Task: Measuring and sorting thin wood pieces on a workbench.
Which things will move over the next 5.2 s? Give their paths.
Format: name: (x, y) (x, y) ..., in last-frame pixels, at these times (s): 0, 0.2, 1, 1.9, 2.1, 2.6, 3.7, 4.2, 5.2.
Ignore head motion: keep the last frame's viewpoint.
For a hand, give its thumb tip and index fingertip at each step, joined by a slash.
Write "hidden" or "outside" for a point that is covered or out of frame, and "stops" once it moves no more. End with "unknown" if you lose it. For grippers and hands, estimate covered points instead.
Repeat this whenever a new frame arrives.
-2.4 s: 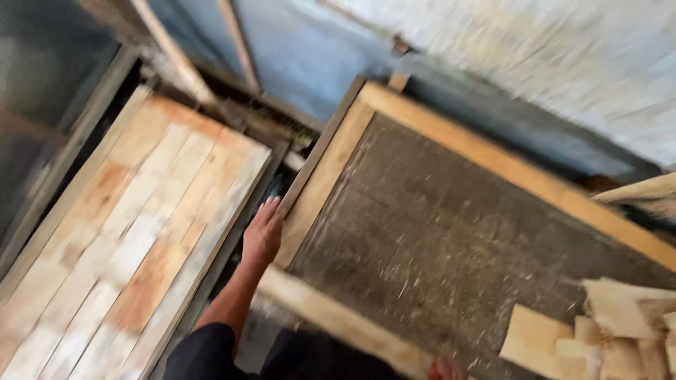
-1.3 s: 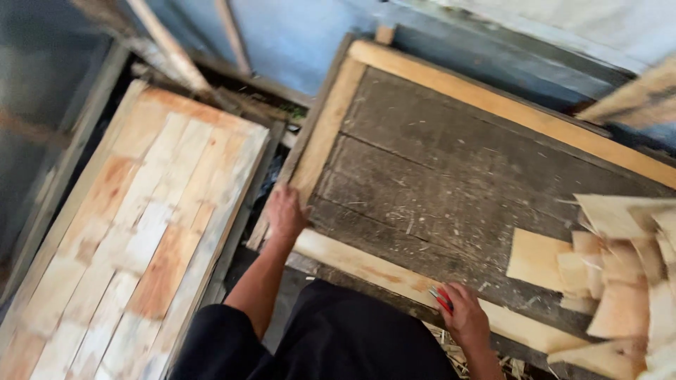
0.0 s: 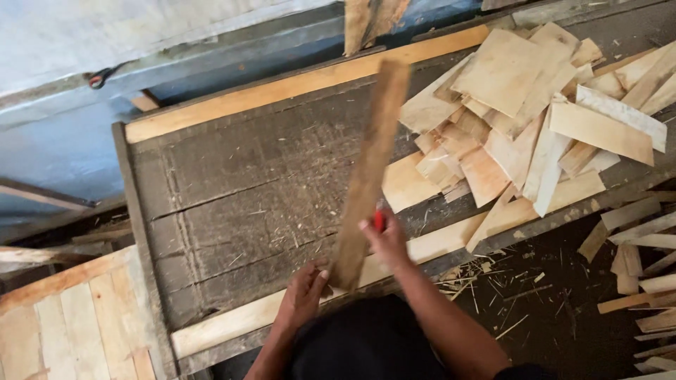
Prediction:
red utility knife: (379, 221) (450, 161) (592, 153) (629, 149) (615, 147) (644, 136) (505, 166) (524, 189) (476, 202)
dark brown wood strip: (370, 174) (462, 105) (488, 73) stops
long tan wood strip with a knot: (623, 106) (623, 106) hidden (630, 124) (630, 117) (656, 111) (583, 76) (580, 61) (580, 61)
tan rectangular veneer piece: (602, 132) (602, 132) (602, 132) (598, 104) (602, 100) (587, 99) stops
short narrow wood strip: (491, 217) (491, 217) (491, 217) (491, 217) (491, 217) (491, 217) (491, 217) (494, 211) (467, 188)
left hand: (325, 273)/(333, 265) (343, 265)/(336, 256) (366, 267)/(348, 246) (363, 266)/(344, 247) (363, 266)/(343, 246) (362, 267)/(345, 247) (398, 238)/(381, 219) (396, 248)/(383, 225) (390, 255)/(379, 229)
right hand: (362, 221)/(373, 225) (429, 159)/(440, 156) (566, 149)/(598, 166) (648, 133)/(651, 139) (637, 133)/(648, 132) outside (497, 147)/(501, 145) (518, 196)/(523, 191) (465, 190)/(469, 189)

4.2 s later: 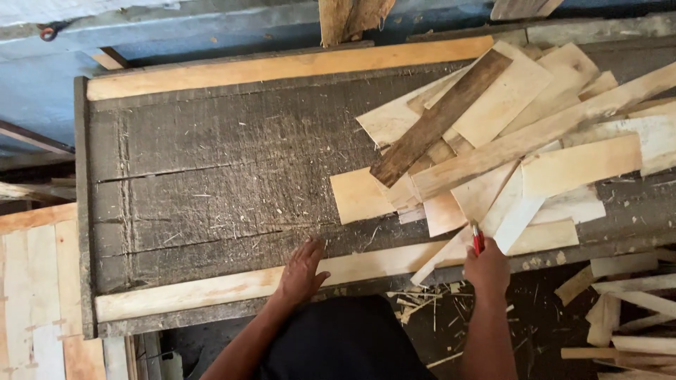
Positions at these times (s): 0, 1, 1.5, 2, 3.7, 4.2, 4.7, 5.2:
red utility knife: (477, 241) (426, 243) (398, 247) (424, 242) (593, 156) stops
short narrow wood strip: (441, 256) (420, 226) (390, 212) hidden hidden hidden hidden hidden
left hand: (328, 275)/(321, 248) (320, 281)/(315, 253) (329, 281)/(321, 253) (426, 270)/(426, 262) (593, 156)/(589, 158) (598, 158)/(595, 158) (601, 158)/(599, 158) (596, 154)/(594, 157)
right hand: (468, 247)/(477, 242) (417, 228)/(423, 227) (392, 229)/(383, 239) (440, 257)/(426, 243) outside outside outside outside

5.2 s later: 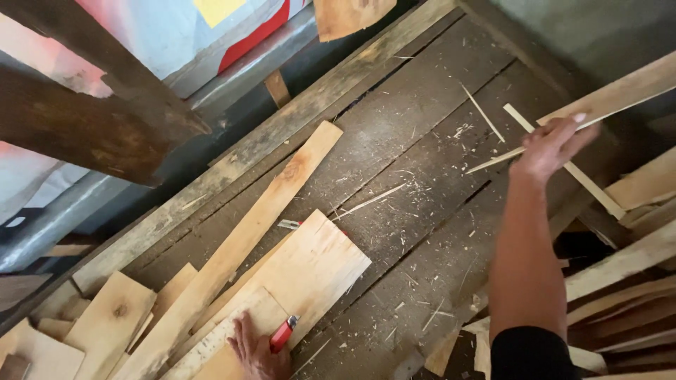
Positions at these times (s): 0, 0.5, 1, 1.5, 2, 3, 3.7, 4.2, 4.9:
red utility knife: (282, 334) (281, 330) (282, 329) (279, 330) (287, 336) (304, 325) outside outside outside
orange-brown wood strip: (618, 93) (618, 93) (618, 93) (618, 93) (613, 113) (509, 287) outside outside outside
long pale wood strip: (576, 127) (578, 125) (591, 107) (557, 91) (486, 156) (486, 156) (486, 156) hidden hidden
left hand: (277, 334)/(273, 342) (279, 333)/(272, 342) (280, 334)/(273, 342) (278, 331)/(272, 341) (286, 331)/(273, 338) (299, 331)/(293, 338) outside outside outside
right hand: (586, 115)/(592, 109) (582, 128)/(573, 113) (549, 132)/(569, 130) (502, 137)/(509, 130) (560, 136)/(583, 110) (478, 277)/(481, 276) outside outside outside

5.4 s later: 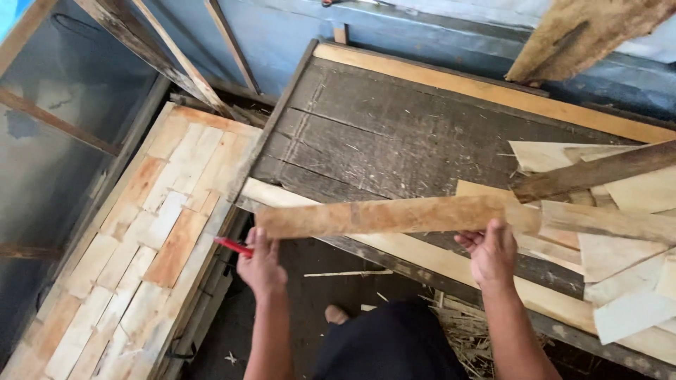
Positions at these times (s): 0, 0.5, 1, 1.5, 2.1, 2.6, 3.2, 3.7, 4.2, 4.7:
red utility knife: (235, 247) (232, 229) (256, 196) (262, 208) (266, 213) (266, 217) (271, 228) stops
orange-brown wood strip: (391, 216) (325, 162) (285, 105) (277, 112) (274, 107) (273, 108) (281, 115) stops
left hand: (260, 231)/(258, 228) (255, 234)/(252, 230) (260, 196)/(256, 200) (256, 202)/(247, 208) (250, 216)/(248, 213) (251, 218)/(249, 215) (258, 222)/(256, 221) stops
right hand: (498, 217)/(488, 217) (367, 146)/(371, 145) (291, 145)/(300, 131) (287, 141)/(299, 129) (281, 143)/(297, 124) (278, 144)/(296, 125) (281, 142)/(295, 126) (279, 141)/(291, 124) (279, 142)/(291, 127) (285, 142)/(293, 134)

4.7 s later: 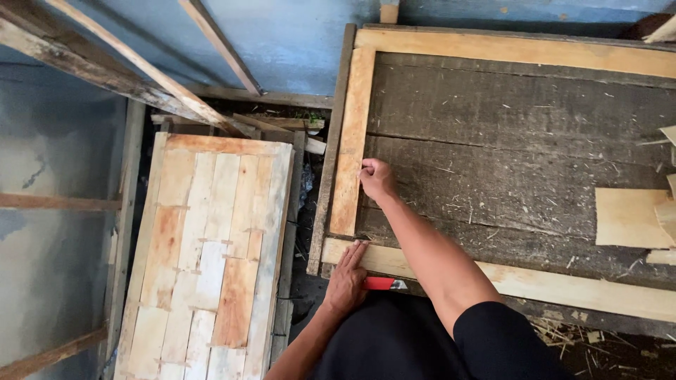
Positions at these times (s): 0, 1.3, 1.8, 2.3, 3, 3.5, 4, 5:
red utility knife: (383, 283) (486, 310) (610, 196) (672, 160) outside outside outside outside
dark brown wood strip: hidden (644, 135) (644, 135) outside outside outside outside outside
orange-brown wood strip: (352, 141) outside outside outside outside outside outside outside
left hand: (363, 279)/(360, 281) (493, 309)/(482, 306) (632, 202)/(624, 206) outside outside outside outside outside
right hand: (360, 172)/(365, 160) outside outside outside outside outside outside outside

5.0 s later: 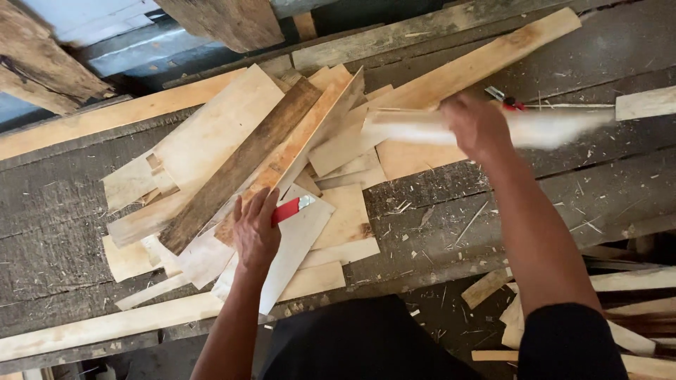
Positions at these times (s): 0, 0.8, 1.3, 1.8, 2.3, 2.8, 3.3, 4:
red utility knife: (289, 209) (314, 276) (305, 264) (296, 251) (286, 238) (168, 308) (115, 346) outside
long pale wood strip: (646, 102) (646, 102) outside outside (638, 105) (200, 280) (96, 315) (76, 369)
tan rectangular veneer piece: (322, 125) (335, 179) (369, 195) stops
whitish speckled veneer piece: (465, 127) (413, 120) stops
wide pale veneer board: hidden (462, 125) (518, 106) stops
left hand: (271, 210)/(275, 191) (302, 254)/(310, 248) unknown
right hand: (448, 127)/(442, 113) (508, 137)/(513, 132) outside (670, 69)/outside (430, 188)/(441, 191) (179, 345)/(196, 338) (188, 290)/(212, 257) (132, 302)/(165, 252)

